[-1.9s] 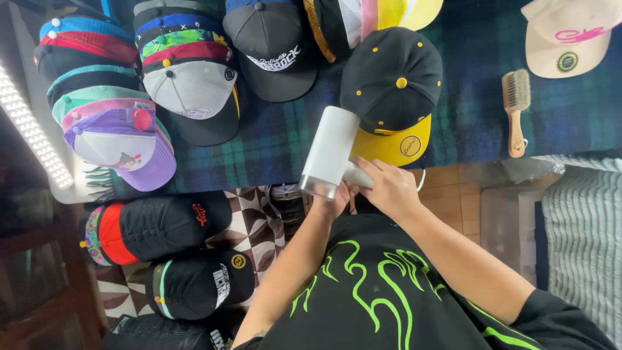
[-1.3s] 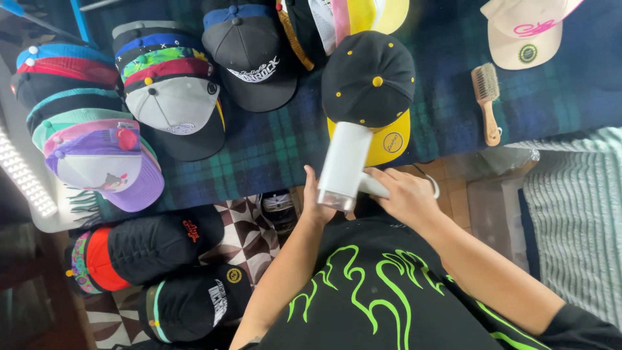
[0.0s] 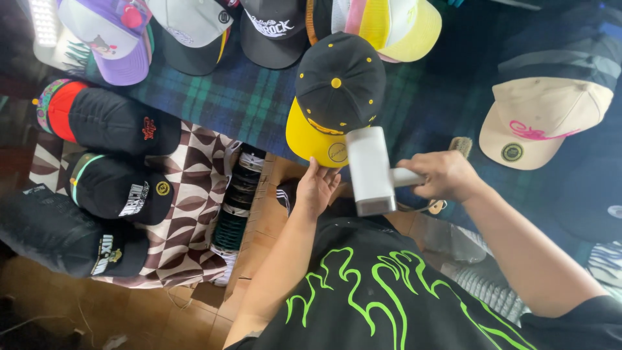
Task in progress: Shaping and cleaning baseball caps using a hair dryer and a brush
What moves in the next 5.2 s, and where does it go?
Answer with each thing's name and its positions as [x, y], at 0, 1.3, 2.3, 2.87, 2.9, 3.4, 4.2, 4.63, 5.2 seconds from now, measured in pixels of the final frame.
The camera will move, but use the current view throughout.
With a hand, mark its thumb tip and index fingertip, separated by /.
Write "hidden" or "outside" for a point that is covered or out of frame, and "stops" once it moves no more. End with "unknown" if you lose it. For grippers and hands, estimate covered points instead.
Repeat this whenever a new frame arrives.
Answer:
white handheld dryer/steamer: [370, 171] [431, 102] [353, 169] [271, 120] [268, 117] [280, 143] [338, 177] [400, 157] [435, 58]
left hand: [312, 156]/[327, 156] [304, 146]/[298, 136] [261, 137]/[289, 130] [255, 112]/[287, 120] [255, 110]/[287, 119] [263, 104]/[293, 123] [267, 117]/[291, 134] [299, 112]/[304, 118] [299, 119]/[296, 126]
right hand: [412, 187]/[396, 166] [421, 147]/[419, 134] [353, 211]/[363, 210] [270, 157]/[290, 130] [267, 153]/[287, 127] [272, 177]/[295, 153] [325, 208]/[341, 195] [387, 190]/[397, 175] [449, 101]/[445, 86]

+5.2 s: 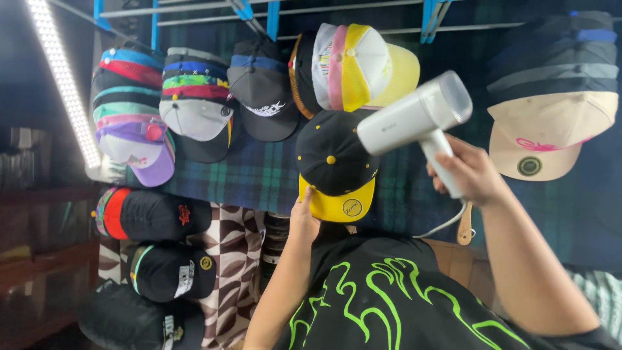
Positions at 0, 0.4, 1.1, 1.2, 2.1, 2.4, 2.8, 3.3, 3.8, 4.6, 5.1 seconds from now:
white handheld dryer/steamer: [416, 115] [318, 90] [299, 85] [336, 76] [401, 187] [400, 177] stops
black cap with yellow brim: [336, 165] [337, 170] [336, 168] [338, 169] [339, 164] [338, 164] [334, 165] [315, 165] [307, 225] [450, 204] [547, 151]
left hand: [308, 186]/[308, 188] [310, 185]/[311, 187] [313, 185]/[314, 190] [314, 186]/[315, 191] [314, 188]/[314, 189] [308, 181]/[307, 177] [305, 175]/[304, 167] [282, 172]/[287, 152] [297, 202]/[312, 184] [419, 175]/[429, 161] [510, 158]/[496, 143]
right hand: [439, 156]/[432, 139] [355, 118]/[353, 103] [336, 105]/[332, 96] [373, 109]/[366, 100] [425, 222]/[417, 198] [422, 197]/[424, 174] [363, 192]/[378, 162] [343, 199]/[377, 174] [342, 227]/[340, 207] [571, 225]/[565, 211] [563, 186]/[605, 165]

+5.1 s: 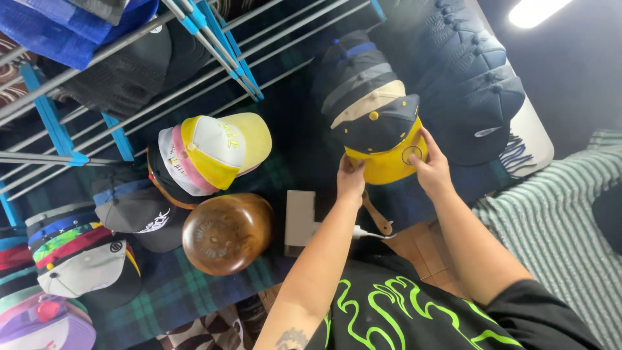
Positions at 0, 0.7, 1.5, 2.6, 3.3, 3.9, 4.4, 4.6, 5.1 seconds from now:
black cap with yellow brim: [383, 139] [385, 142] [414, 152] [389, 133] [382, 129] stops
left hand: [364, 157]/[350, 149] [379, 163]/[351, 146] [406, 136]/[407, 125] [375, 114]/[372, 105] [374, 110]/[346, 115] [359, 141]/[350, 150] [354, 144]/[346, 147] [333, 169]/[331, 160] [175, 271]/[175, 261]
right hand: [413, 156]/[426, 128] [415, 152]/[429, 129] [446, 151]/[446, 138] [417, 157]/[435, 141] [402, 107]/[407, 93] [415, 150]/[417, 129] [386, 172]/[394, 141] [378, 174]/[379, 145] [310, 232]/[297, 225]

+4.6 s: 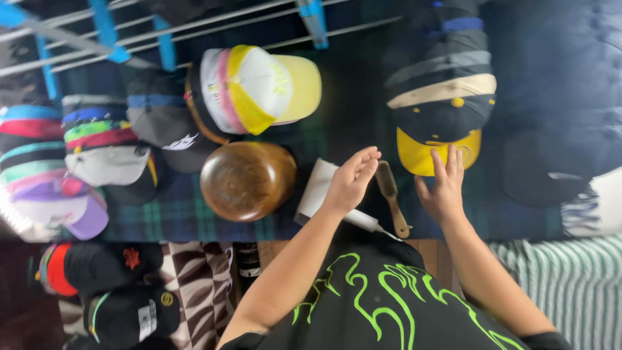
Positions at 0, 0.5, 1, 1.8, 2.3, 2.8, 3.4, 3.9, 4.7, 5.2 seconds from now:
black Moonrock cap with white lettering: [171, 136] [171, 136] [164, 139] [171, 228] [218, 212] [257, 180] [228, 192] [213, 215] [289, 225] [313, 210]
left hand: [375, 162]/[376, 150] [184, 205]/[186, 195] [188, 158]/[164, 154] [192, 239]/[192, 236] [202, 242]/[201, 231] [237, 190]/[257, 187] [267, 217]/[254, 199] [168, 291]/[192, 256] [270, 268]/[268, 226] [249, 244]/[244, 199]
right hand: [417, 178]/[434, 149] [325, 214]/[314, 202] [259, 234]/[263, 239] [218, 256]/[227, 236] [273, 250]/[275, 249] [325, 196]/[318, 201] [302, 207]/[296, 207] [311, 215]/[318, 224] [315, 216]/[313, 219] [351, 208]/[350, 209]

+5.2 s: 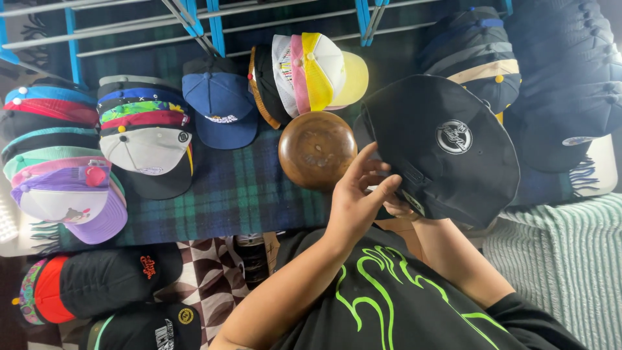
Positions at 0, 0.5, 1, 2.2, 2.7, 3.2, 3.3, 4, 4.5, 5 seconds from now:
black Moonrock cap with white lettering: [439, 151] [442, 161] [435, 166] [416, 166] [397, 158] [360, 140] [352, 134] [332, 122] [348, 120] [327, 152]
left hand: [396, 178]/[372, 145] [395, 178]/[379, 149] [400, 178]/[383, 145] [392, 151]/[384, 146] [328, 140]/[346, 135] [322, 138]/[337, 133] [321, 135]/[336, 129] [312, 137]/[320, 126] [280, 141]/[297, 137] [279, 157]/[268, 139]
right hand: [429, 174]/[430, 174] [427, 184]/[426, 182] [432, 185]/[431, 181] [425, 183]/[421, 174] [423, 171]/[416, 156] [425, 159]/[412, 130] [425, 158]/[410, 134] [417, 137]/[405, 114] [422, 137]/[414, 114] [381, 155]/[387, 112]

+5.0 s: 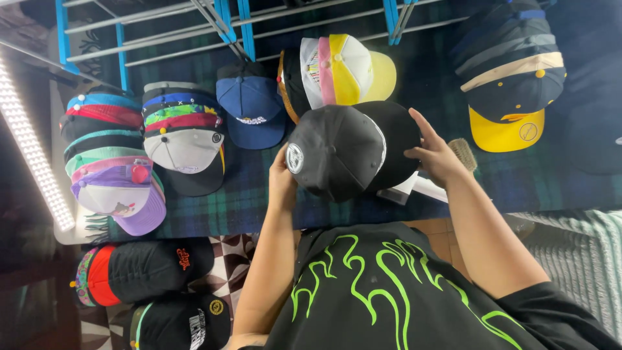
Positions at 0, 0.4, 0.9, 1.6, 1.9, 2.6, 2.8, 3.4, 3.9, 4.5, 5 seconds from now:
black Moonrock cap with white lettering: [350, 150] [356, 146] [357, 153] [336, 72] [359, 96] [366, 84] [351, 109] [356, 153] [356, 155] [352, 151] [343, 148]
left hand: [303, 155]/[293, 137] [304, 140]/[304, 130] [303, 145]/[306, 138] [254, 122]/[269, 88] [295, 115]/[255, 67] [293, 121]/[280, 95] [292, 140]/[283, 108] [299, 172]/[300, 155] [288, 151]/[289, 138] [309, 132]/[316, 120] [310, 149]/[304, 139]
right hand: [406, 152]/[413, 109] [410, 147]/[422, 122] [405, 152]/[417, 129] [431, 94]/[425, 89] [442, 76]/[448, 111] [465, 96]/[453, 103] [435, 116]/[430, 111] [406, 166]/[413, 144] [397, 171]/[414, 130] [380, 184]/[381, 135] [347, 129]/[351, 106]

